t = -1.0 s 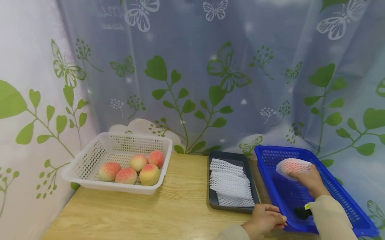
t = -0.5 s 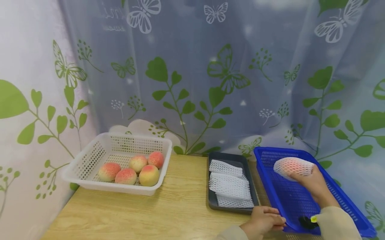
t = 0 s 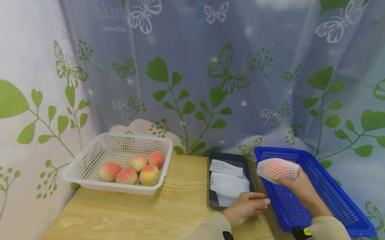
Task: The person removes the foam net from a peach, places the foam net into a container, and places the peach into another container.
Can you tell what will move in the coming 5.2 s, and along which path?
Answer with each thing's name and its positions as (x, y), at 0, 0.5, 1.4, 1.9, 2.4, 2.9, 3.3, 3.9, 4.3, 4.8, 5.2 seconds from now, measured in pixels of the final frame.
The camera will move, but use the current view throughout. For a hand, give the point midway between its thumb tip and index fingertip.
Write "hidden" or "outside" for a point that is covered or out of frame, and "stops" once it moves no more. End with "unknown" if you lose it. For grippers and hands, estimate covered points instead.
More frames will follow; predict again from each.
pink-yellow peach: (277, 170) (253, 181) (221, 188) (201, 188) (186, 188) stops
white foam net: (278, 170) (254, 181) (222, 188) (202, 188) (188, 188) stops
left hand: (263, 195) (235, 176) (211, 178) (192, 179) (179, 181) (179, 183) (174, 182) (182, 181) (182, 181) (181, 181) (183, 177)
right hand: (276, 168) (252, 178) (223, 182) (206, 181) (193, 183) (191, 180) (191, 182) (189, 180) (189, 180) (191, 179) (198, 170)

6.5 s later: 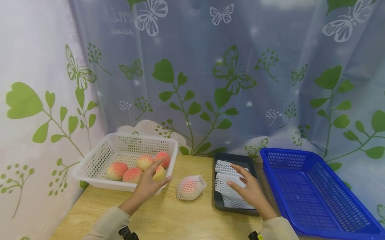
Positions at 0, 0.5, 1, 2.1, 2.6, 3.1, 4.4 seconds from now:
pink-yellow peach: (189, 188) (189, 188) (189, 188) (190, 187) (189, 187) (189, 187) (208, 177)
white foam net: (191, 188) (191, 188) (191, 188) (191, 187) (189, 187) (190, 187) (207, 177)
left hand: (170, 166) (171, 167) (184, 172) (187, 183) (187, 184) (188, 184) (195, 170)
right hand: (227, 170) (226, 171) (218, 171) (193, 177) (189, 179) (189, 180) (208, 170)

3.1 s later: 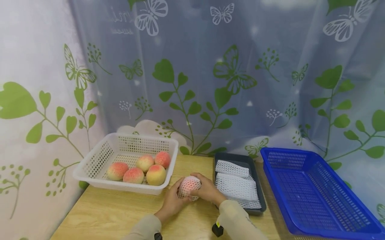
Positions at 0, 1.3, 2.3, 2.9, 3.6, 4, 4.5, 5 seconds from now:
pink-yellow peach: (189, 187) (209, 177) (210, 179) (206, 179) (199, 180) (195, 176) (178, 167) (147, 157)
white foam net: (190, 187) (208, 177) (211, 178) (208, 180) (204, 180) (209, 177) (228, 179) (235, 192)
left hand: (188, 184) (195, 170) (195, 173) (199, 177) (195, 178) (194, 172) (178, 163) (148, 152)
right hand: (190, 180) (208, 170) (213, 171) (212, 171) (212, 174) (217, 170) (234, 173) (241, 186)

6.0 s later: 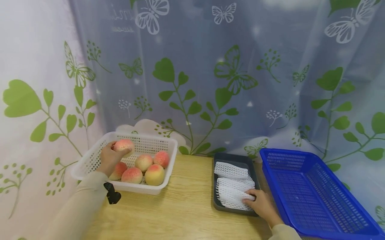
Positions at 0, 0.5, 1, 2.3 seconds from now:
pink-yellow peach: (124, 147) (122, 138) (130, 148) (127, 159)
left hand: (127, 143) (127, 136) (133, 147) (131, 155)

